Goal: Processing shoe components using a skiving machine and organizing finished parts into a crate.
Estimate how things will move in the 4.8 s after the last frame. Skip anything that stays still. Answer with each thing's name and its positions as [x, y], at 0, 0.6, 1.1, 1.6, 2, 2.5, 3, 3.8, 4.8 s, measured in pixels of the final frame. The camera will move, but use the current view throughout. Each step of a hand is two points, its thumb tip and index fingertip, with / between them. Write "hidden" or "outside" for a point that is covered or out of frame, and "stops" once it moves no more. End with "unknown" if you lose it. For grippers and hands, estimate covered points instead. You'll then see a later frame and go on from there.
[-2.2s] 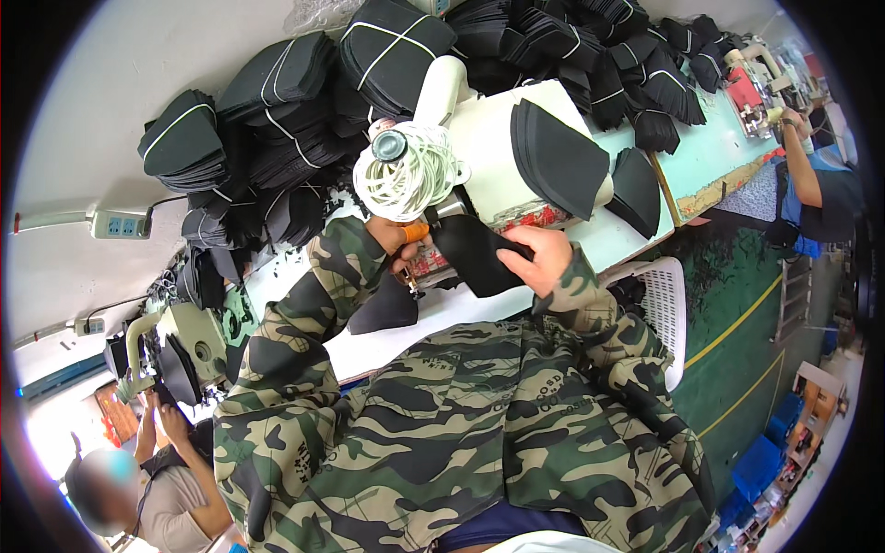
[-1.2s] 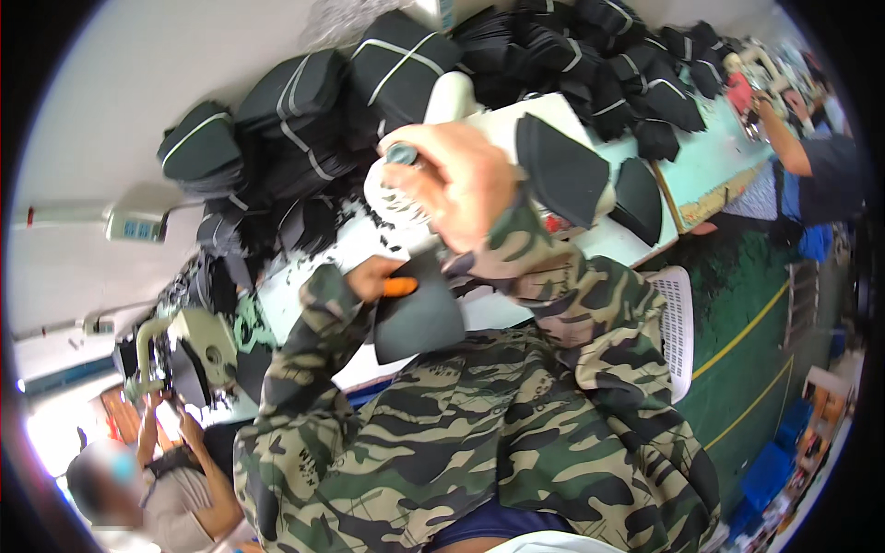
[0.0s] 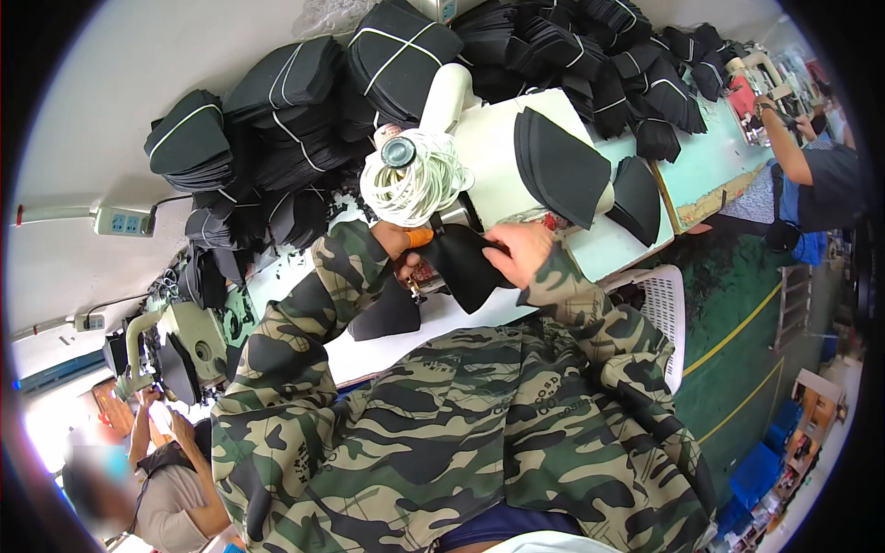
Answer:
black leather shoe piece: [465, 264] [544, 197] [564, 165] [564, 165] [564, 165] [564, 165] hidden hidden hidden
black leather shoe piece: [386, 312] [386, 312] [387, 316] [414, 295] [444, 267] [494, 258] [569, 166] stops
black leather shoe piece: hidden hidden hidden hidden [388, 314] [388, 314] [395, 305] [418, 292] [489, 257]
left hand: [427, 229]/[428, 243] [373, 250]/[363, 246] [383, 298]/[378, 289] [405, 257]/[413, 262] [432, 236]/[435, 243] [394, 211]/[402, 228] [381, 285]/[370, 272] [402, 264]/[405, 277] [418, 224]/[417, 246]
right hand: [489, 252]/[493, 243] [603, 216]/[602, 199] [506, 273]/[512, 251] [461, 263]/[463, 257] [467, 235]/[473, 215] [524, 264]/[524, 255] [480, 210]/[490, 170] [481, 228]/[483, 215] [512, 258]/[513, 246]

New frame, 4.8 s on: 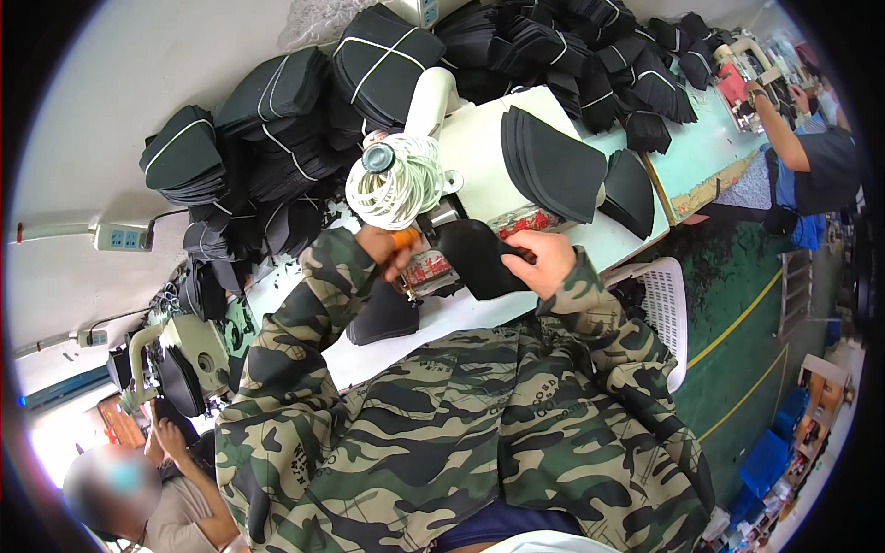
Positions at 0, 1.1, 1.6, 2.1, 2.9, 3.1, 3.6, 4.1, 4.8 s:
black leather shoe piece: [483, 257] [559, 160] [559, 160] [559, 160] hidden hidden hidden hidden hidden
black leather shoe piece: [384, 314] [403, 304] [409, 297] [448, 267] [559, 163] [559, 163] [559, 163] [559, 163] hidden
black leather shoe piece: hidden hidden hidden [389, 315] [389, 315] [401, 340] [414, 295] [443, 267] [569, 159]
left hand: [412, 227]/[412, 249] [394, 276]/[403, 275] [405, 257]/[411, 265] [423, 235]/[426, 247] [378, 283]/[369, 267] [402, 309]/[404, 309] [406, 256]/[408, 265] [427, 236]/[423, 248] [382, 287]/[370, 274]
right hand: [506, 257]/[507, 246] [461, 189]/[464, 176] [456, 254]/[458, 251] [468, 239]/[472, 229] [536, 221]/[538, 210] [457, 297]/[459, 279] [462, 252]/[465, 247] [462, 235]/[463, 218] [593, 194]/[592, 179]

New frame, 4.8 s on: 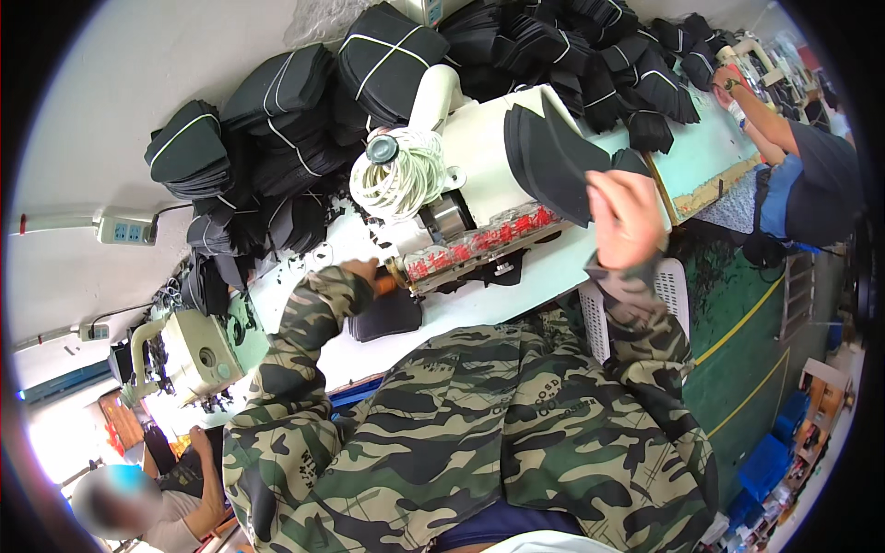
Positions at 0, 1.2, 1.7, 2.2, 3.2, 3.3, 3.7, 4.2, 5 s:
black leather shoe piece: [386, 312] [422, 294] [444, 262] [500, 241] [569, 162] [569, 162] [569, 162] [569, 162] hidden
black leather shoe piece: hidden [365, 321] [365, 321] [365, 321] [410, 293] [407, 291] [441, 267] [489, 255] [573, 161]
black leather shoe piece: hidden hidden hidden hidden hidden hidden [388, 314] [388, 314] [405, 327]
left hand: [385, 283]/[372, 270] [412, 262]/[415, 269] [433, 234]/[438, 239] [377, 206]/[377, 217] [408, 258]/[414, 268] [400, 255]/[406, 264] [430, 235]/[431, 244] [403, 214]/[407, 226] [395, 307]/[405, 302]
right hand: [598, 192]/[597, 177] [478, 216]/[480, 209] [466, 234]/[470, 213] [543, 237]/[545, 224] [454, 263]/[457, 258] [461, 253]/[463, 247] [466, 232]/[467, 211] [517, 258]/[521, 249] [388, 168]/[375, 120]

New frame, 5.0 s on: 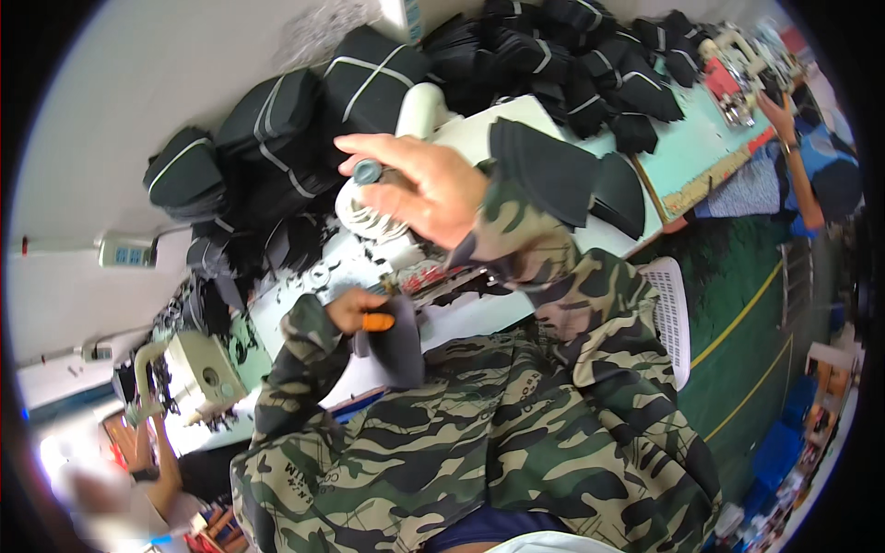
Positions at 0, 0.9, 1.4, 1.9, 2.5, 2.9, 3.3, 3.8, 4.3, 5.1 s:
black leather shoe piece: [397, 341] [378, 305] [404, 307] [437, 274] [551, 171] [544, 171] [544, 171] [544, 171] [544, 171] hidden
black leather shoe piece: hidden hidden [385, 332] [385, 332] [385, 332] [391, 333] [406, 315] [414, 291] [455, 272] [538, 168]
left hand: [389, 324]/[398, 318] [376, 279]/[385, 281] [401, 270]/[406, 276] [422, 245]/[421, 258] [376, 302]/[359, 294] [380, 313]/[373, 297] [400, 289]/[408, 288] [416, 260]/[424, 266] [411, 248]/[416, 258] [389, 337]/[393, 338]
right hand: [365, 194]/[351, 150] [442, 252]/[447, 243] [450, 257]/[454, 253] [459, 252]/[463, 239] [572, 199]/[570, 181] [390, 225]/[384, 168] [373, 178]/[373, 162] [454, 243]/[454, 224] [490, 267]/[491, 255] [455, 314]/[456, 297]

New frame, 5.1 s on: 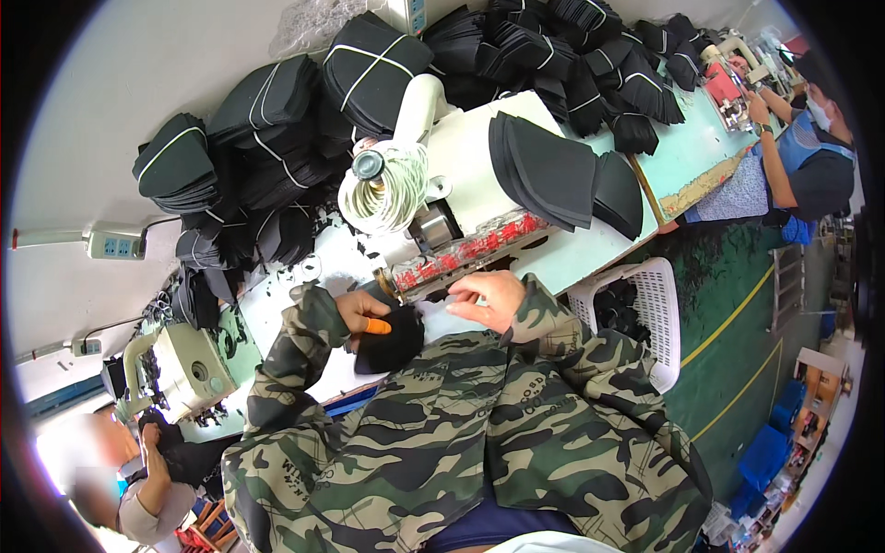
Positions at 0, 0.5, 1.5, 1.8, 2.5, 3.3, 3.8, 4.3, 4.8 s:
black leather shoe piece: [390, 336] [400, 302] [491, 225] [560, 166] [560, 166] [560, 166] hidden hidden hidden
black leather shoe piece: hidden [355, 333] [355, 333] [385, 323] [413, 312] [442, 272] [569, 174] [553, 169] [553, 169]
left hand: [385, 329]/[389, 331] [400, 262]/[405, 271] [361, 233]/[353, 226] [379, 304]/[369, 283] [408, 284]/[418, 280] [413, 243]/[417, 253] [357, 240]/[360, 240] [353, 225]/[357, 221] [354, 233]/[363, 225]
right hand: [455, 309]/[456, 292] [453, 265]/[456, 262] [544, 217]/[543, 205] [516, 206]/[519, 175] [370, 166]/[373, 148] [463, 246]/[465, 234] [589, 194]/[595, 180] [487, 308]/[488, 294] [489, 289]/[501, 276]

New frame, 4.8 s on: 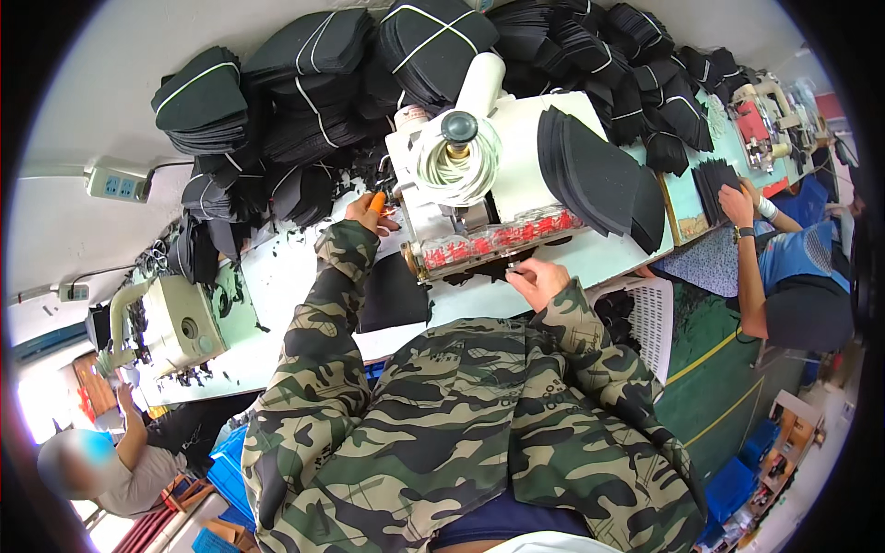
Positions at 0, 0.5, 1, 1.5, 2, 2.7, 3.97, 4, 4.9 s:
black leather shoe piece: [393, 294] [393, 294] [393, 294] [397, 296] [400, 298] [443, 292] [630, 182] [634, 169] [648, 187]
black leather shoe piece: hidden hidden hidden hidden hidden hidden [392, 302] [392, 302] [458, 313]
left hand: [374, 201]/[382, 195] [379, 199]/[373, 189] [418, 226]/[423, 221] [434, 229]/[435, 224] [399, 285]/[389, 263] [434, 249]/[441, 254] [390, 245]/[378, 235] [390, 266]/[374, 252] [443, 288]/[457, 282]
right hand: [508, 278]/[520, 266] [504, 264]/[510, 257] [501, 260]/[509, 266] [510, 259]/[517, 259] [499, 259]/[507, 263] [457, 266]/[470, 266] [607, 209]/[611, 193] [618, 202]/[622, 186] [435, 150]/[443, 103]

